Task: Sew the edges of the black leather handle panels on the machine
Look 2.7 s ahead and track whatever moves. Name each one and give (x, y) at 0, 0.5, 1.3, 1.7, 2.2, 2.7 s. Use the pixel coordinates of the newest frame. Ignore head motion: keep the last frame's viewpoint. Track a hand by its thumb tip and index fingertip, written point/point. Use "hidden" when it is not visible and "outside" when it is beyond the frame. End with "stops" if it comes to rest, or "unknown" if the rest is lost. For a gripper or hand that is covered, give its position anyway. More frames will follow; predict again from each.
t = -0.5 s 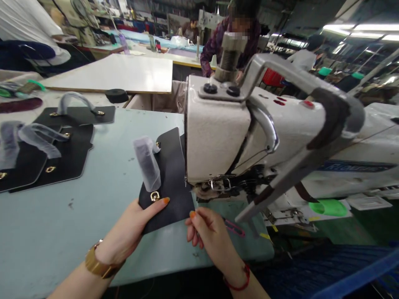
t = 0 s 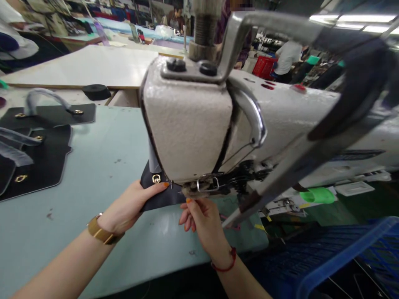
black leather panel with plastic-wrapped handle: (167, 181) (169, 184) (168, 184) (167, 180) (159, 175) (147, 179)
left hand: (171, 181)/(171, 179) (174, 184)/(177, 177) (173, 187)/(178, 179) (173, 186)/(176, 176) (171, 187)/(171, 177) (172, 198)/(168, 190)
right hand: (188, 195)/(181, 208) (191, 195)/(183, 209) (188, 195)/(174, 216) (183, 192)/(169, 209) (181, 192)/(170, 207) (185, 194)/(181, 219)

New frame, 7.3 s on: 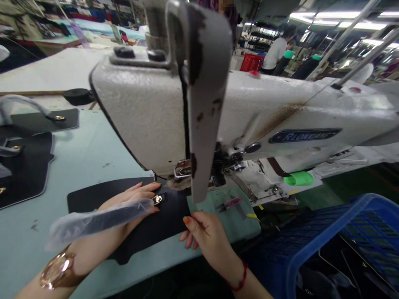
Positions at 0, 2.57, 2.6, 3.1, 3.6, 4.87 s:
black leather panel with plastic-wrapped handle: (130, 216) (138, 204) (140, 206) (136, 198) (132, 198) (138, 232)
left hand: (151, 210)/(155, 191) (156, 186)/(139, 188) (156, 195)/(142, 196) (174, 194)/(177, 202) (174, 190)/(166, 208) (184, 192)/(190, 197)
right hand: (184, 216)/(185, 234) (180, 190)/(183, 210) (180, 190)/(182, 209) (180, 189)/(181, 208) (188, 216)/(183, 231) (193, 212)/(186, 209)

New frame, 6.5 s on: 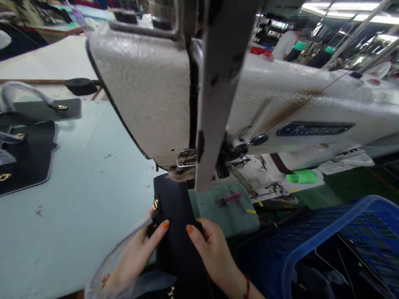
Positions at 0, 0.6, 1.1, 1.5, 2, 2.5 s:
black leather panel with plastic-wrapped handle: (179, 241) (172, 251) (174, 240) (173, 231) (173, 219) (171, 208)
left hand: (164, 221)/(162, 207) (173, 219)/(170, 217) (173, 210)/(172, 208) (174, 199)/(174, 198) (173, 186)/(173, 182) (172, 174)/(171, 168)
right hand: (188, 226)/(190, 241) (186, 232)/(188, 249) (185, 224)/(186, 238) (183, 211)/(186, 224) (181, 196)/(183, 207) (179, 184)/(178, 194)

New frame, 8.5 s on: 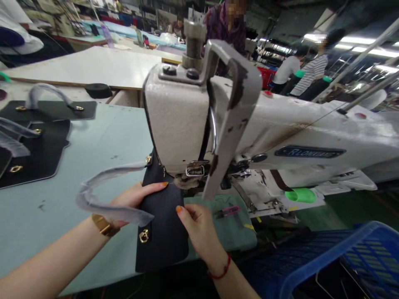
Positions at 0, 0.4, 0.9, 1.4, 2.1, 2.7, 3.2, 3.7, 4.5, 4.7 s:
black leather panel with plastic-wrapped handle: (162, 209) (163, 204) (163, 200) (168, 202) (173, 204) (171, 203) (167, 199) (163, 189) stops
left hand: (166, 185)/(171, 185) (168, 183)/(173, 183) (166, 181)/(170, 183) (167, 186)/(172, 181) (176, 201)/(175, 195) (175, 196)/(174, 190) unknown
right hand: (177, 206)/(176, 224) (178, 202)/(175, 220) (178, 198)/(179, 216) (187, 202)/(190, 219) (199, 191)/(201, 200) (197, 191)/(202, 204) (188, 194)/(185, 206) (179, 213)/(173, 223) (188, 219)/(176, 231) (185, 216)/(178, 234)

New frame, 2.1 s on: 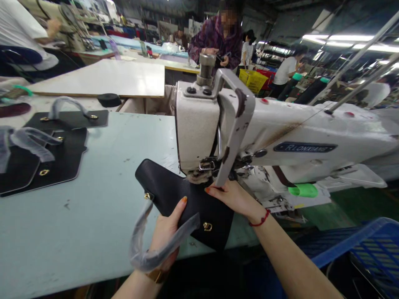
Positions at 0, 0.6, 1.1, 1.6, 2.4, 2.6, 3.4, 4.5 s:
black leather panel with plastic-wrapped handle: (184, 201) (182, 200) (178, 197) (174, 187) (178, 189) (177, 188) (176, 183) (170, 175)
right hand: (207, 188)/(209, 197) (205, 188)/(210, 200) (197, 191)/(194, 203) (190, 209)/(184, 218) (199, 213)/(188, 225) (195, 210)/(190, 227) (193, 206)/(189, 221) (191, 219)/(185, 229)

